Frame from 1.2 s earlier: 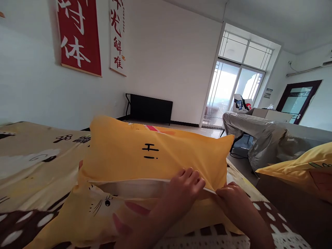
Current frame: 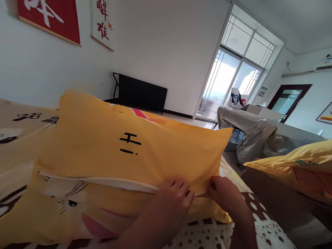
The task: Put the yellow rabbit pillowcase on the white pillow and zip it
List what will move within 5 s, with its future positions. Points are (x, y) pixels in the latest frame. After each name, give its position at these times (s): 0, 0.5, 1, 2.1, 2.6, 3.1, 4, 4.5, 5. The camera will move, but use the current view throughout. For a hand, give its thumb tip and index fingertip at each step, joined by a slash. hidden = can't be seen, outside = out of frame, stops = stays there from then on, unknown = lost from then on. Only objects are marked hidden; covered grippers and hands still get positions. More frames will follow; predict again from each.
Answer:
left hand: (181, 203)/(184, 205) (177, 197)/(182, 199) (167, 200)/(177, 201) (170, 163)/(173, 162) (187, 179)/(186, 179) (184, 180)/(188, 179) (175, 172)/(179, 174) (186, 178)/(187, 181) (189, 182)/(192, 180)
right hand: (214, 186)/(213, 192) (216, 186)/(215, 195) (213, 189)/(215, 199) (193, 170)/(193, 175) (190, 173)/(192, 179) (191, 175)/(194, 182) (192, 177)/(195, 184) (189, 178)/(191, 185) (193, 179)/(191, 186)

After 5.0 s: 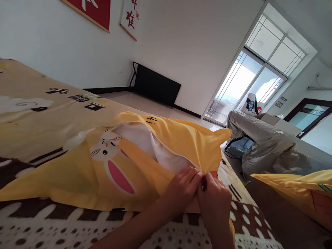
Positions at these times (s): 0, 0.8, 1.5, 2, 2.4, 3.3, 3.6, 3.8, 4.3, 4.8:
left hand: (201, 181)/(204, 180) (199, 173)/(199, 177) (184, 162)/(184, 166) (188, 171)/(188, 178) (188, 171)/(189, 179) (171, 157)/(171, 163) (165, 155)/(163, 164) (158, 155)/(154, 161) (141, 153)/(137, 161) (132, 166)/(134, 171)
right hand: (204, 179)/(201, 186) (203, 175)/(199, 175) (210, 182)/(211, 186) (195, 174)/(190, 171) (191, 173)/(188, 173) (203, 181)/(206, 187) (204, 181)/(208, 187) (204, 182)/(208, 187) (202, 182)/(203, 189) (145, 167)/(143, 172)

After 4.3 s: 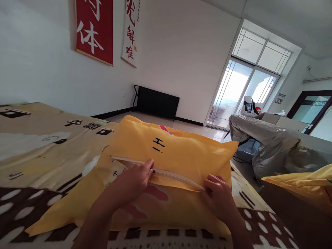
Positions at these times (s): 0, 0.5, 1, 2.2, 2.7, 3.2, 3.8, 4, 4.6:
left hand: (151, 169)/(149, 177) (146, 181)/(148, 186) (135, 174)/(131, 185) (118, 175)/(111, 188) (106, 184)/(116, 185) (101, 193)/(122, 178) (111, 176)/(109, 186) (116, 182)/(115, 184) (115, 182)/(114, 187)
right hand: (210, 190)/(210, 196) (157, 181)/(155, 185) (154, 186)/(156, 190) (130, 185)/(131, 190) (134, 184)/(136, 190) (133, 185)/(135, 191) stops

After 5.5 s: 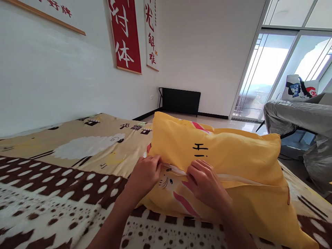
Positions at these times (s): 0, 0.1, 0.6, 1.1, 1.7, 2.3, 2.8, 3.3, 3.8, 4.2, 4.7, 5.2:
left hand: (163, 163)/(161, 170) (164, 163)/(161, 170) (171, 171)/(167, 176) (164, 165)/(159, 171) (154, 163)/(150, 168) (157, 162)/(152, 169) (157, 163)/(153, 169) (152, 162)/(146, 169) (152, 162)/(146, 168) (154, 167)/(155, 163) (163, 168)/(161, 171) (162, 163)/(157, 169)

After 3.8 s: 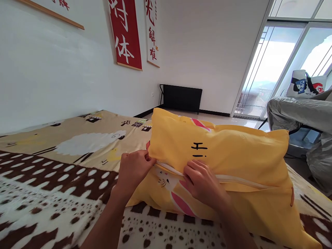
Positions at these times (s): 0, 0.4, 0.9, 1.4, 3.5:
pillow in yellow rabbit pillowcase: (212, 173) (212, 172) (212, 172) (211, 171) (194, 198)
left hand: (151, 159)/(146, 165) (153, 165)/(155, 160) (163, 165)/(160, 168) (161, 161)/(156, 167) unknown
right hand: (185, 175)/(189, 182) (192, 171)/(193, 180) (191, 170)/(191, 178) (185, 172)/(189, 177) outside

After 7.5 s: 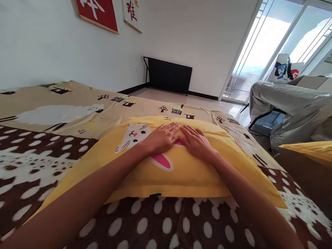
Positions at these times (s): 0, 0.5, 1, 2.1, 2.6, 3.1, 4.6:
left hand: (179, 136)/(179, 127) (151, 137)/(154, 127) (140, 126)/(138, 120) (176, 132)/(178, 126) (177, 138)/(178, 127) (178, 140)/(178, 128) (178, 141)/(177, 129)
right hand: (182, 138)/(181, 128) (215, 145)/(214, 136) (225, 141)/(223, 135) (179, 134)/(178, 128) (181, 139)/(179, 129) (181, 141)/(182, 127) (181, 142)/(183, 127)

